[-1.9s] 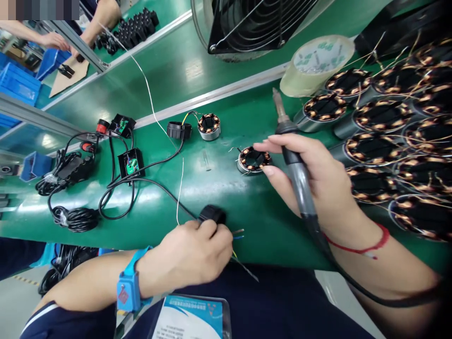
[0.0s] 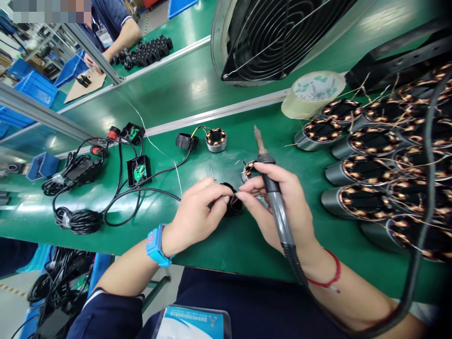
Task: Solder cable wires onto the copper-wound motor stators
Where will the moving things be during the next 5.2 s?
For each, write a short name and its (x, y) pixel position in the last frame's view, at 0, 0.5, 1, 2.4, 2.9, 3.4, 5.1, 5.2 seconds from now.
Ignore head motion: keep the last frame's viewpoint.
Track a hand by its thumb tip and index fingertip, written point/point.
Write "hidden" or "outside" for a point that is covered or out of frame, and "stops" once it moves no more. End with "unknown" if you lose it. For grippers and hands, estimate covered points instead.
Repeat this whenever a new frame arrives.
soldering iron: (273, 191) (283, 190) (269, 189) (317, 186) (316, 193) (310, 190) (315, 190) (309, 184)
black motor cap with cable and wires: (229, 200) (231, 195) (226, 206) (225, 191) (228, 192) stops
thin silver solder wire: (168, 158) (178, 147) (175, 154) (175, 153) (176, 156) (178, 154) stops
left hand: (225, 196)/(234, 199) (234, 192)/(237, 195) (234, 194)/(236, 199) (229, 171)/(232, 178) (230, 172)/(232, 177) stops
right hand: (239, 192)/(253, 164) (244, 191)/(262, 164) (240, 190)/(248, 168) (294, 183)/(292, 158) (298, 186)/(287, 173) (295, 186)/(286, 171) (286, 186)/(285, 166) (280, 180)/(280, 158)

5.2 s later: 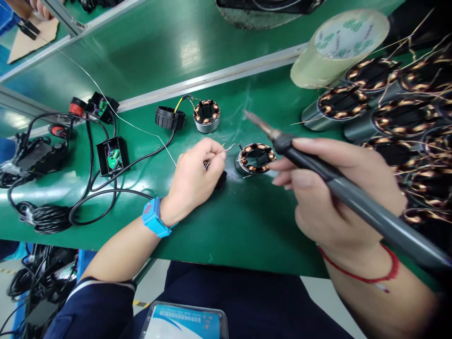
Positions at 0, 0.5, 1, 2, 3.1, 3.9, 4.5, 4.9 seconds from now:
soldering iron: (332, 179) (279, 153) (276, 157) (269, 169) (308, 165) hidden hidden (338, 224)
thin silver solder wire: (155, 136) (153, 136) (152, 136) (148, 138) (149, 144) (155, 145) (157, 143) (158, 143)
left hand: (220, 155)/(222, 161) (220, 155)/(223, 160) (218, 155)/(223, 159) (220, 157)/(222, 163) (223, 164)/(228, 172) (224, 165)/(228, 174) (227, 162)/(229, 172) (227, 162)/(230, 172)
right hand: (287, 172)/(293, 140) (244, 159)/(252, 116) (244, 158)/(250, 121) (247, 170)/(237, 141) (266, 157)/(277, 119) unknown

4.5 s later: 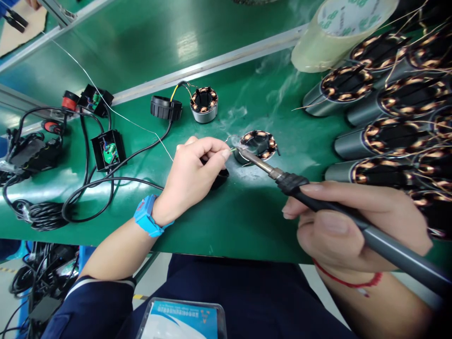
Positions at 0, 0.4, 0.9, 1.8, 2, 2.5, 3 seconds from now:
soldering iron: hidden (343, 206) (297, 155) (281, 170) (267, 174) (284, 175) (298, 171)
copper-wound motor stator: (256, 148) (256, 148) (257, 147) (251, 145) (246, 147) (256, 148) (256, 148)
black motor cap with cable and wires: (219, 175) (220, 175) (221, 174) (215, 183) (214, 184) (221, 181) (223, 177)
thin silver solder wire: (153, 133) (153, 132) (152, 131) (137, 135) (137, 136) (148, 126) (150, 121)
left hand: (226, 150)/(228, 161) (226, 150)/(229, 161) (227, 149)/(229, 159) (235, 146)/(227, 154) (236, 146)/(225, 155) (235, 165)/(236, 162) (247, 175)/(243, 171)

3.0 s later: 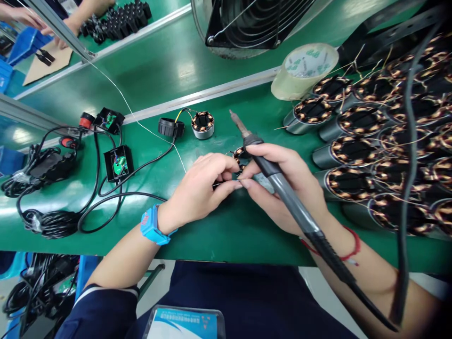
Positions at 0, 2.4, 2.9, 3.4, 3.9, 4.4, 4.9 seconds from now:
soldering iron: (275, 177) hidden (331, 210) (321, 204) (311, 199) (278, 158) (272, 159)
left hand: (240, 182)/(237, 179) (226, 167)/(231, 174) stops

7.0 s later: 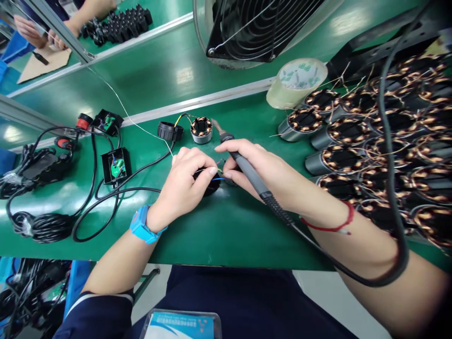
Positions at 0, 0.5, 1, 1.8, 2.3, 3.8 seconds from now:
copper-wound motor stator: (232, 173) (234, 171) (237, 171) (244, 185) (241, 185) (236, 178)
black motor cap with cable and wires: (210, 183) (207, 181) (209, 182) (210, 192) (208, 190) (219, 185)
left hand: (215, 168)/(215, 176) (208, 165)/(206, 174) (211, 166)/(210, 175) (215, 171)/(212, 184) (213, 168)/(212, 182) (223, 176)/(219, 185)
right hand: (229, 170)/(218, 154) (226, 171)/(221, 146) (225, 167)/(230, 140) (229, 176)/(223, 153) (225, 177)/(219, 145) (231, 169)/(229, 148)

